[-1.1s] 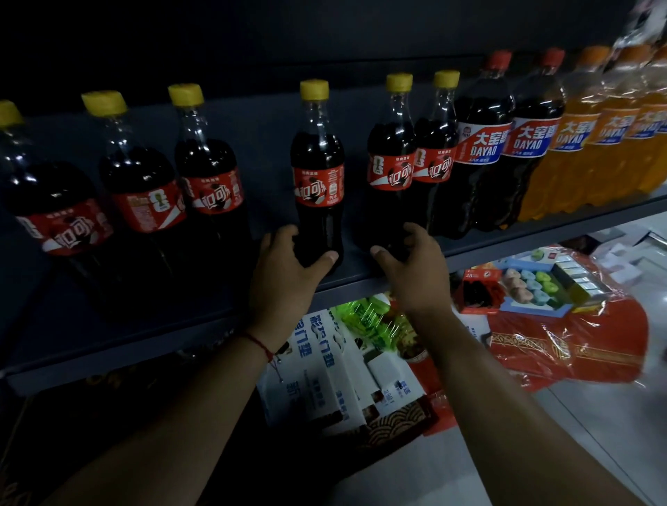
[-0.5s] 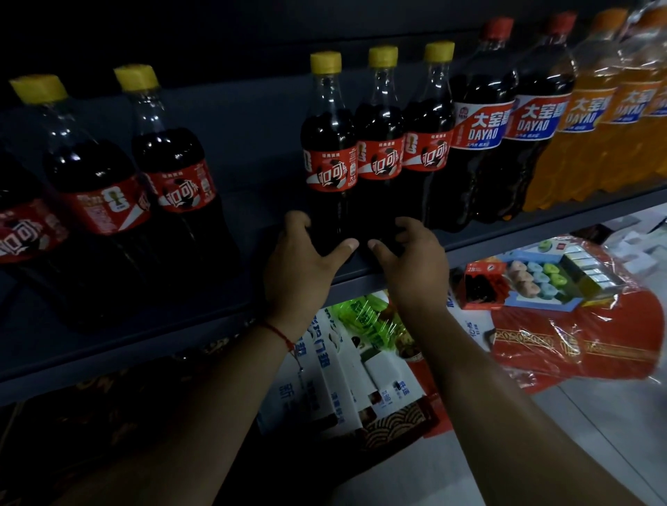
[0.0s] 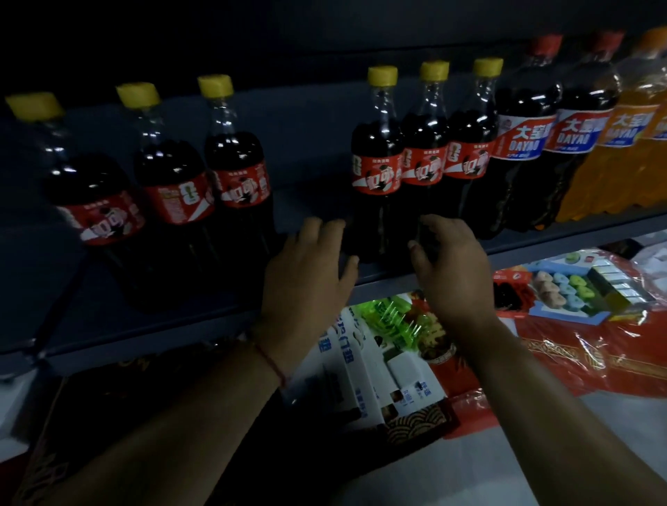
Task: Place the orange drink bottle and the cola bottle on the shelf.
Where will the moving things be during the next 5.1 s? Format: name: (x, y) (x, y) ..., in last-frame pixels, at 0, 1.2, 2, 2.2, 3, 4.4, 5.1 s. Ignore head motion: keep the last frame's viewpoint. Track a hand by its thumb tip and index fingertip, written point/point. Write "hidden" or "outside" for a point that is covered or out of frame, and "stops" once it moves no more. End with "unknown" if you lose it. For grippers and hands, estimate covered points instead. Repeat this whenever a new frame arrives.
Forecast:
yellow-capped cola bottle: (242, 186) (306, 184) (337, 183) (328, 183) stops
yellow-capped cola bottle: (181, 200) (181, 200) (181, 200) (181, 200) (219, 199) (280, 189) (273, 190)
left hand: (357, 257)/(339, 220) (227, 307)/(208, 238) (232, 308)/(210, 240) (226, 307)/(200, 238) (240, 257)/(215, 226) (300, 250)/(273, 227) (255, 276)/(234, 210)
right hand: (412, 244)/(421, 217) (283, 248)/(318, 239) (310, 246)/(354, 234) (305, 253)/(346, 234) (229, 290)/(234, 267) (319, 242)/(352, 211) (318, 260)/(350, 214)

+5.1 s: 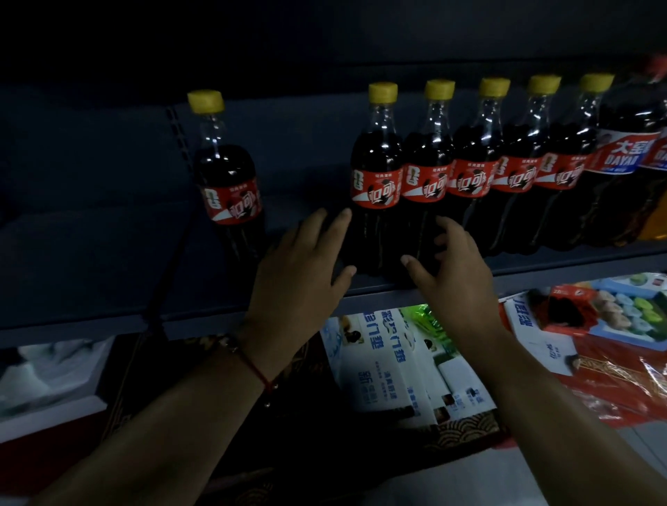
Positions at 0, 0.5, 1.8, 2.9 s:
yellow-capped cola bottle: (231, 202) (231, 202) (313, 196) (325, 192)
left hand: (354, 266)/(342, 203) (235, 262)/(185, 214) (326, 256)/(316, 244) (337, 251)/(321, 237)
right hand: (405, 257)/(438, 215) (393, 277)/(424, 227) (383, 268)/(402, 246) (375, 265)/(392, 242)

